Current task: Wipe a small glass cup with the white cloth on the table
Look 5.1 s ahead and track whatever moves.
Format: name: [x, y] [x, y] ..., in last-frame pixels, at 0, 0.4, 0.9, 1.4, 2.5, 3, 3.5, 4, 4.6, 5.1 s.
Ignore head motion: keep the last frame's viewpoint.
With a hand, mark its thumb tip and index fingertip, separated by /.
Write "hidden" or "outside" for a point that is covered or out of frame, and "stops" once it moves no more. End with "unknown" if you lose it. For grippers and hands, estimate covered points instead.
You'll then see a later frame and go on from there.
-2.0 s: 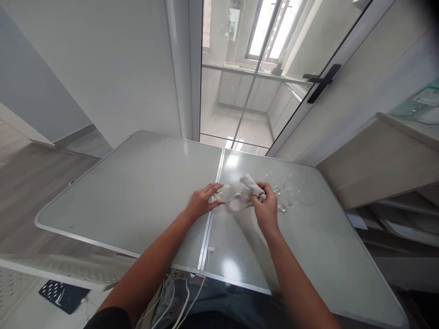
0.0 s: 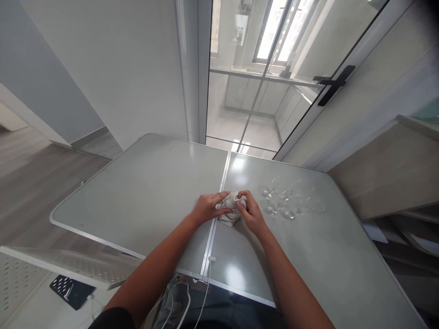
white cloth: [233, 210] [233, 210] [233, 210] [233, 210] [234, 205] [234, 216] [232, 221] [239, 220] [236, 227] [237, 221]
small clear glass cup: [227, 203] [227, 203] [227, 203] [228, 202] [225, 204] [228, 206] [228, 204] [229, 204] [227, 208] [218, 208]
left hand: [231, 211]/[230, 193] [230, 210]/[230, 193] [230, 210]/[230, 192] [231, 210]/[230, 193] [229, 211]/[230, 193] [229, 215]/[233, 196] [229, 212]/[232, 195] [229, 214]/[233, 196] [233, 216]/[234, 196] [224, 213]/[220, 193]
right hand: [237, 202]/[239, 200] [237, 202]/[239, 201] [237, 202]/[239, 201] [238, 202]/[239, 200] [237, 208]/[234, 195] [242, 206]/[238, 198] [236, 208]/[232, 193] [244, 202]/[238, 193] [234, 209]/[232, 202] [237, 203]/[237, 197]

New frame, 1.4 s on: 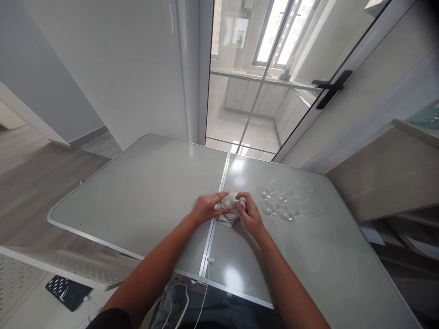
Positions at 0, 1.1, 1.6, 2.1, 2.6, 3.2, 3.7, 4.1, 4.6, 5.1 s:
white cloth: [232, 211] [233, 206] [232, 217] [231, 222] [237, 221] [235, 228] [235, 222] [241, 228] [245, 223] [234, 224]
small clear glass cup: [226, 203] [224, 205] [226, 207] [227, 205] [227, 205] [226, 209] [217, 209] [228, 214] [232, 210] [232, 215]
left hand: [229, 212]/[228, 194] [228, 212]/[229, 194] [228, 216]/[231, 197] [228, 213]/[231, 196] [228, 215]/[231, 198] [231, 217]/[233, 198] [222, 214]/[219, 194] [225, 216]/[228, 210] [225, 215]/[224, 206] [227, 216]/[222, 206]
right hand: [237, 203]/[238, 202] [235, 209]/[233, 196] [240, 207]/[237, 199] [234, 209]/[230, 195] [242, 203]/[237, 194] [233, 211]/[230, 203] [236, 204]/[235, 198] [245, 208]/[234, 200] [256, 198]/[251, 189] [246, 201]/[230, 201]

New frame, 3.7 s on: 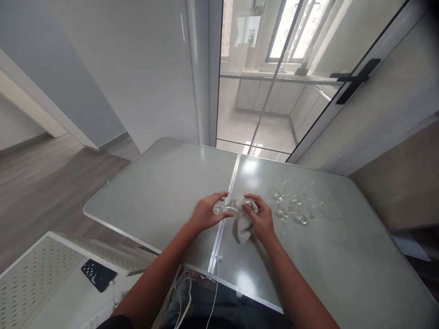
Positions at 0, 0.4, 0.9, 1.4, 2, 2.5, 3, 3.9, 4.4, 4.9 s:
white cloth: [244, 221] [249, 227] [253, 222] [242, 223] [234, 199] [244, 223] [236, 230] [241, 226] [230, 221] [235, 217]
small clear glass cup: [226, 207] [236, 212] [241, 209] [240, 214] [233, 201] [243, 203] [229, 205] [225, 205] [217, 202] [220, 204]
left hand: [231, 213]/[228, 193] [234, 215]/[237, 210] [233, 214]/[233, 205] [235, 215]/[231, 205] [233, 207]/[230, 212] [237, 210]/[235, 209] [234, 210]/[228, 198] [227, 213]/[224, 194] [226, 210]/[215, 190] [231, 215]/[220, 195]
right hand: [244, 204]/[244, 198] [253, 208]/[243, 199] [265, 198]/[260, 189] [254, 200]/[239, 201] [241, 211]/[229, 200] [253, 198]/[246, 196] [234, 208]/[228, 202] [241, 204]/[239, 210] [242, 202]/[233, 201] [240, 206]/[240, 205]

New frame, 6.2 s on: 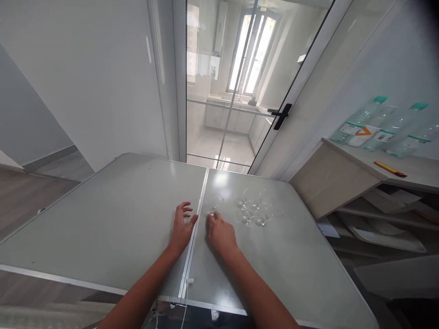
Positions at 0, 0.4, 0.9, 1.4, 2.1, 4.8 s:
white cloth: [210, 234] [223, 229] [203, 239] [205, 235] [205, 235] hidden
small clear glass cup: [215, 207] [232, 208] [233, 209] [233, 209] [233, 209] hidden
left hand: [196, 214]/[190, 204] [191, 212]/[191, 209] [190, 212]/[191, 209] [190, 212]/[193, 211] [190, 212]/[194, 213] [252, 203]/[253, 202]
right hand: [215, 230]/[210, 216] [230, 224]/[229, 213] [207, 240]/[205, 240] stops

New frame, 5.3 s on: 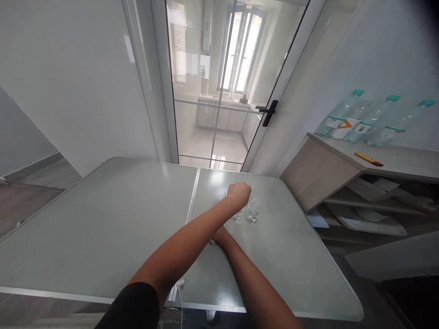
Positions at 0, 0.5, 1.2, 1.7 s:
white cloth: hidden [209, 238] [201, 233] [201, 233]
bunch of small clear glass cups: [241, 207] [239, 204] [170, 192] [162, 193]
left hand: [241, 199]/[245, 197] [235, 195]/[239, 195] [168, 181]/[170, 182] [157, 185]/[160, 186]

